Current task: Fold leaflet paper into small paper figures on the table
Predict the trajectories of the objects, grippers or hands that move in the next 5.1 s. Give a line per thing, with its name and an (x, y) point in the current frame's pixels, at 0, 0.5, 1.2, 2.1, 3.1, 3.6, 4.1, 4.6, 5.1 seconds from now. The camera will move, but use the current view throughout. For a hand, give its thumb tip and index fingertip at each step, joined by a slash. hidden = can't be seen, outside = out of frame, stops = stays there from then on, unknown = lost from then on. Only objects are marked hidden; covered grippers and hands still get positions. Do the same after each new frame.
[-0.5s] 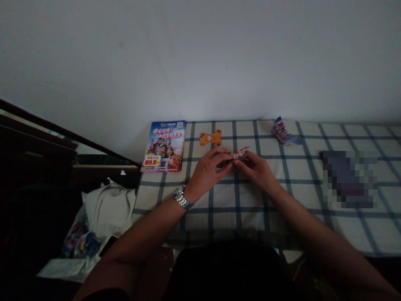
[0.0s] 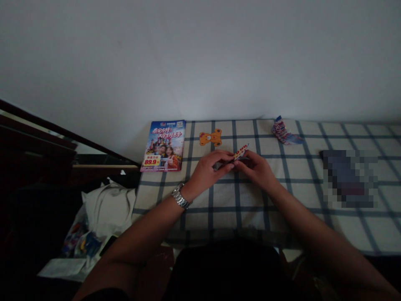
left hand: (233, 166)/(234, 161) (233, 163)/(233, 159) (231, 163)/(232, 156) (230, 164)/(232, 157) (232, 165)/(230, 159) (231, 164)/(229, 158) (229, 163)/(230, 158) (230, 161)/(232, 157) (227, 159)/(228, 161)

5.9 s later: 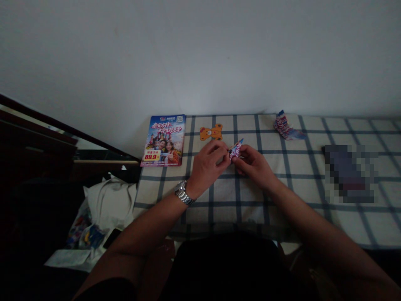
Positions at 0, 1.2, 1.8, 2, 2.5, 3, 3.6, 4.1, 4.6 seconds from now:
left hand: (227, 155)/(228, 159) (231, 156)/(230, 157) (231, 158)/(229, 155) (232, 162)/(227, 155) (231, 161)/(228, 156) stops
right hand: (232, 160)/(233, 155) (233, 161)/(232, 155) (235, 159)/(233, 153) (236, 157)/(234, 150) (233, 162)/(233, 146) (234, 161)/(233, 146) (236, 161)/(235, 144) (234, 161)/(235, 152) (233, 161)/(235, 154)

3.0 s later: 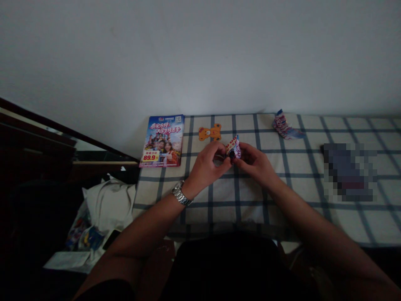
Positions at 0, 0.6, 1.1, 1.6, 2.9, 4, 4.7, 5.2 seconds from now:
left hand: (229, 159)/(226, 156) (229, 158)/(224, 155) (231, 159)/(225, 155) (230, 158)/(225, 154) (227, 158)/(224, 155) (226, 158)/(224, 154) (228, 157)/(225, 153) (228, 153)/(221, 139)
right hand: (233, 161)/(232, 145) (235, 161)/(234, 144) (233, 161)/(234, 152) (232, 160)/(234, 153) (235, 158)/(238, 157) (234, 159)/(236, 156) (234, 158)/(236, 155) (235, 158)/(237, 150)

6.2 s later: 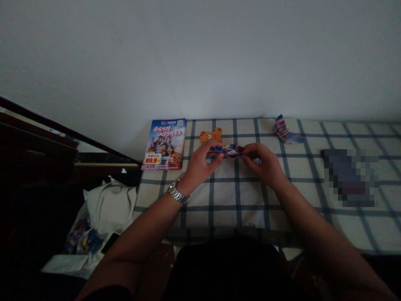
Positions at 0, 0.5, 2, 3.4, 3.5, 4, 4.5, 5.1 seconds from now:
folded leaflet paper boat: (284, 132) (284, 132) (289, 133) (253, 136) (249, 137) (248, 138) (239, 144) (232, 150)
right hand: (244, 158)/(243, 154) (243, 156)/(244, 149) (291, 140)/(299, 133) (263, 143)/(265, 140) (260, 144)/(262, 141) (260, 144)/(261, 140) (254, 149)/(254, 144) (249, 152)/(247, 147)

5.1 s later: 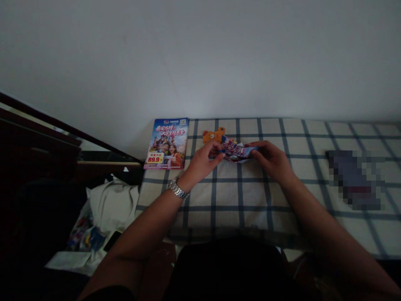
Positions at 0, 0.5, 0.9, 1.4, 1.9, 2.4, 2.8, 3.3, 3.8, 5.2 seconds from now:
left hand: (224, 155)/(221, 151) (224, 155)/(219, 152) (224, 153)/(221, 152) (224, 151)/(219, 153) (225, 156)/(230, 147) (223, 157)/(227, 147) (225, 158)/(228, 147) (229, 169)/(231, 148) (230, 168)/(232, 148) (233, 169)/(231, 151)
right hand: (252, 153)/(249, 147) (250, 154)/(247, 149) (250, 158)/(247, 154) (250, 160)/(246, 157) (250, 160)/(246, 157) (247, 162)/(243, 150) (245, 166)/(243, 146) (245, 166)/(244, 148) (243, 169)/(244, 149) (244, 168)/(243, 151)

